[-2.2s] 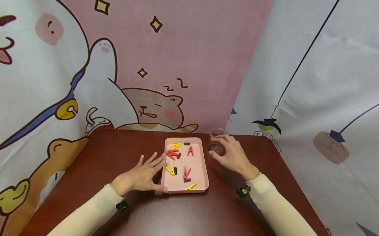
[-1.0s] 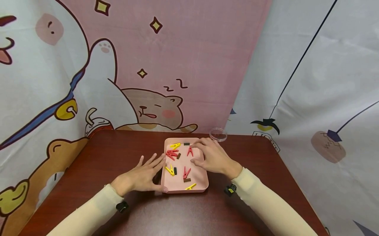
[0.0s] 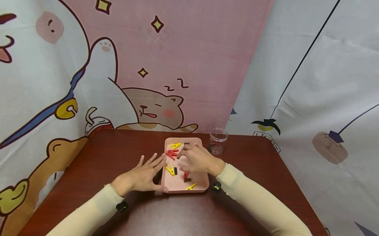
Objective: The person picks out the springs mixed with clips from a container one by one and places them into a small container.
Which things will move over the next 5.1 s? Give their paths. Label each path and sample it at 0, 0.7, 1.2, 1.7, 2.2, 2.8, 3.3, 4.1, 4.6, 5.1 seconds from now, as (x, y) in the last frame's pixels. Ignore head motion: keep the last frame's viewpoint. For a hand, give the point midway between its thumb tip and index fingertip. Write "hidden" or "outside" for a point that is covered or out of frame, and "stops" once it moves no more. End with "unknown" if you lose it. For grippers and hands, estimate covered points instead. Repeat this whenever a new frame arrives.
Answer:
small dark green spring: (176, 171) (176, 171) (176, 170) (176, 169) (177, 168) (179, 166) (182, 163) (191, 157) (196, 154) (200, 150)
right hand: (183, 164) (180, 171) (179, 172) (180, 172) (180, 171) (182, 168) (185, 165) (194, 161) (199, 156) (203, 152)

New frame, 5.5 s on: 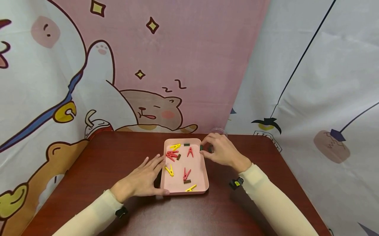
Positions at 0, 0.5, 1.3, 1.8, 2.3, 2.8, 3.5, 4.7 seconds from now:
small dark green spring: (202, 148) (205, 145) (208, 140) (211, 138) (216, 136) (220, 134) (221, 134) hidden
right hand: (205, 150) (208, 148) (212, 143) (215, 141) (220, 138) (224, 136) (224, 135) (225, 133)

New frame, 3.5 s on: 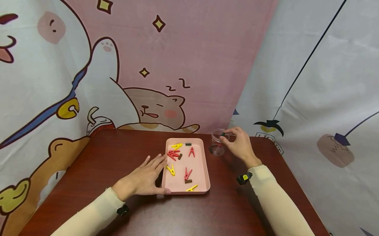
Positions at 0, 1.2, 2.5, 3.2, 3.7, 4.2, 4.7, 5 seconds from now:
right hand: (227, 136) (228, 134) (223, 138) (220, 140) (215, 140) (207, 140) (200, 141) (196, 142)

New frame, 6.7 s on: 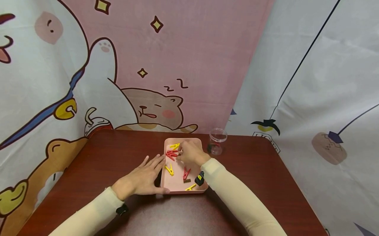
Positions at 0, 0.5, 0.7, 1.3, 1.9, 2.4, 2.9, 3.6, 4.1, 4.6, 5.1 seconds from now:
small brown spring: (179, 155) (180, 154) (180, 154) (180, 153) (181, 153) (183, 150) (186, 148) (194, 144) (201, 140) (210, 136) (217, 134)
right hand: (182, 155) (182, 157) (183, 158) (184, 157) (184, 155) (186, 153) (189, 151) (197, 146) (204, 141) (213, 137) (221, 134)

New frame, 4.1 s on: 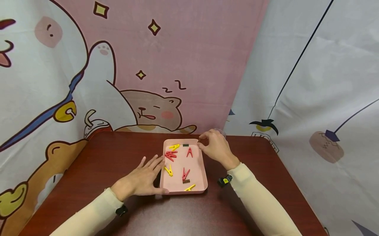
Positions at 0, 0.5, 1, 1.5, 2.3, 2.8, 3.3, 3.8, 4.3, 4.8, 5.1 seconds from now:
small brown spring: (200, 140) (208, 136) (215, 134) (220, 134) hidden hidden hidden hidden hidden hidden hidden
right hand: (203, 142) (211, 137) (220, 135) (224, 136) (225, 134) (225, 133) (222, 133) (217, 137) (205, 146) (196, 158) (193, 165)

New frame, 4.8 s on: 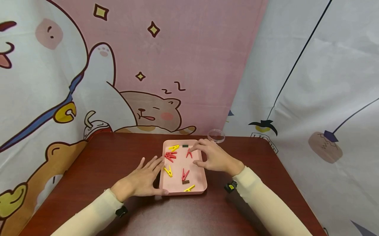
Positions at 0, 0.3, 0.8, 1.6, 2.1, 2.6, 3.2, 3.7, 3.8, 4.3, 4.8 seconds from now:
small brown spring: (185, 182) (185, 182) (185, 182) (185, 182) (185, 182) (183, 181) (182, 181) (179, 179) (180, 179) (180, 174) (184, 171)
right hand: (196, 158) (192, 165) (191, 175) (189, 186) (187, 184) (187, 183) (185, 184) (183, 182) (183, 181) (184, 177) (187, 173)

